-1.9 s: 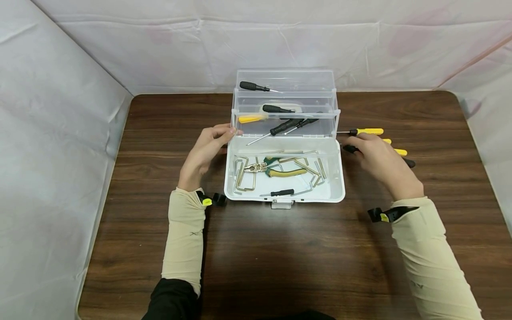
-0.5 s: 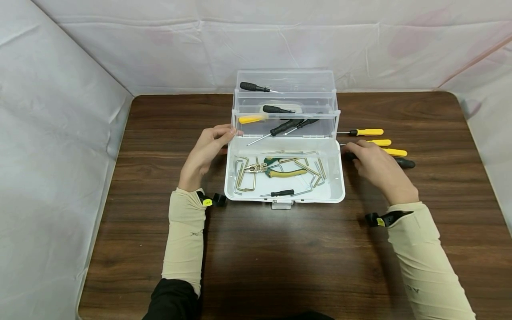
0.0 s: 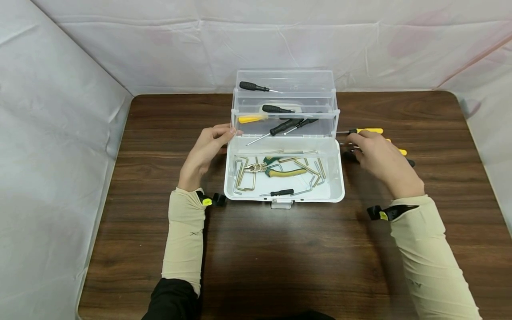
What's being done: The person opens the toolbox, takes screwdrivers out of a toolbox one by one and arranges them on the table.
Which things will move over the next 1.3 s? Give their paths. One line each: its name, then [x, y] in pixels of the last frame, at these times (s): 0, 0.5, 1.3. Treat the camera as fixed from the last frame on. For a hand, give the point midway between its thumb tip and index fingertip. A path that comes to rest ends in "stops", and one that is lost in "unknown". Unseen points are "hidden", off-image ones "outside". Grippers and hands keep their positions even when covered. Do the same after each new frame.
right hand: [352, 147] [354, 132] [340, 107]

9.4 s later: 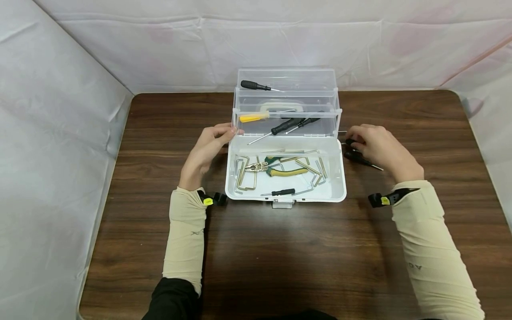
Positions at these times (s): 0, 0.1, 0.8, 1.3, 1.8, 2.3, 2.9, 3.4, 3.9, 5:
right hand: [350, 141] [349, 143] [347, 147] [349, 145] [352, 144] [351, 148] [340, 161] [323, 173] [297, 184] [276, 195]

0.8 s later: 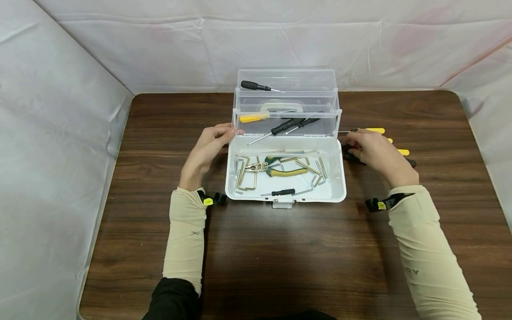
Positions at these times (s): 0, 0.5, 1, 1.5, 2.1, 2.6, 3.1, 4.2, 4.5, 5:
right hand: [347, 147] [349, 145] [352, 145] [351, 148] [340, 161] [323, 173] [297, 184] [276, 195] stops

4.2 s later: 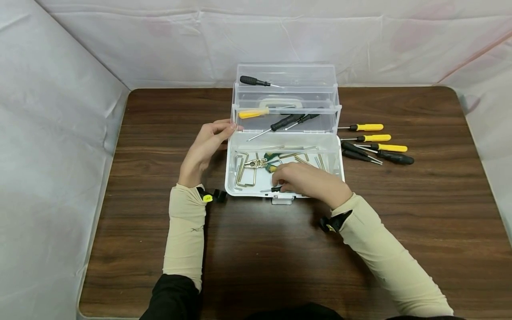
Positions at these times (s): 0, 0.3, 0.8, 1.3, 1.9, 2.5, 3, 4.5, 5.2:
small slim black screwdriver: [278, 189] [277, 189] [277, 187] [283, 180] [295, 176] [312, 171] [341, 163] [363, 167] [362, 169]
right hand: [276, 191] [276, 192] [277, 189] [286, 180] [296, 177] [312, 172] [343, 164] [366, 169] [367, 171]

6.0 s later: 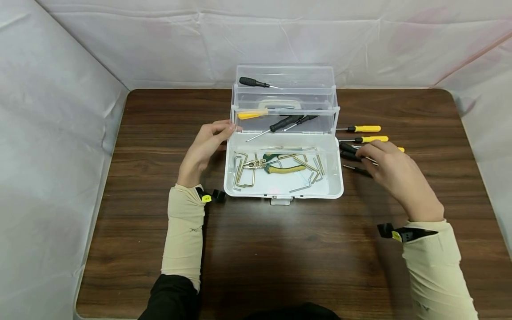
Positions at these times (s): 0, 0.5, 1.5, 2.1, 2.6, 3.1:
long black screwdriver: [274, 127] [274, 127] [274, 127] [275, 129] [278, 134] [280, 136]
right hand: [361, 159] [349, 142] [296, 135] [284, 129] [283, 130] [282, 133]

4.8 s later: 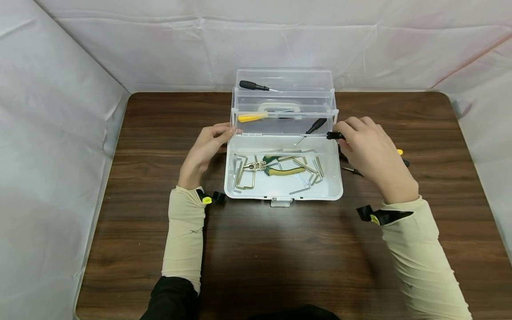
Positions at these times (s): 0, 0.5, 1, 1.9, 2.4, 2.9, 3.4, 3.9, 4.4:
long black screwdriver: [332, 135] [355, 139] [370, 153] [379, 171] stops
right hand: [340, 135] [362, 139] [374, 155] [384, 173] [385, 173] [383, 170] [374, 149] [358, 127] [343, 110]

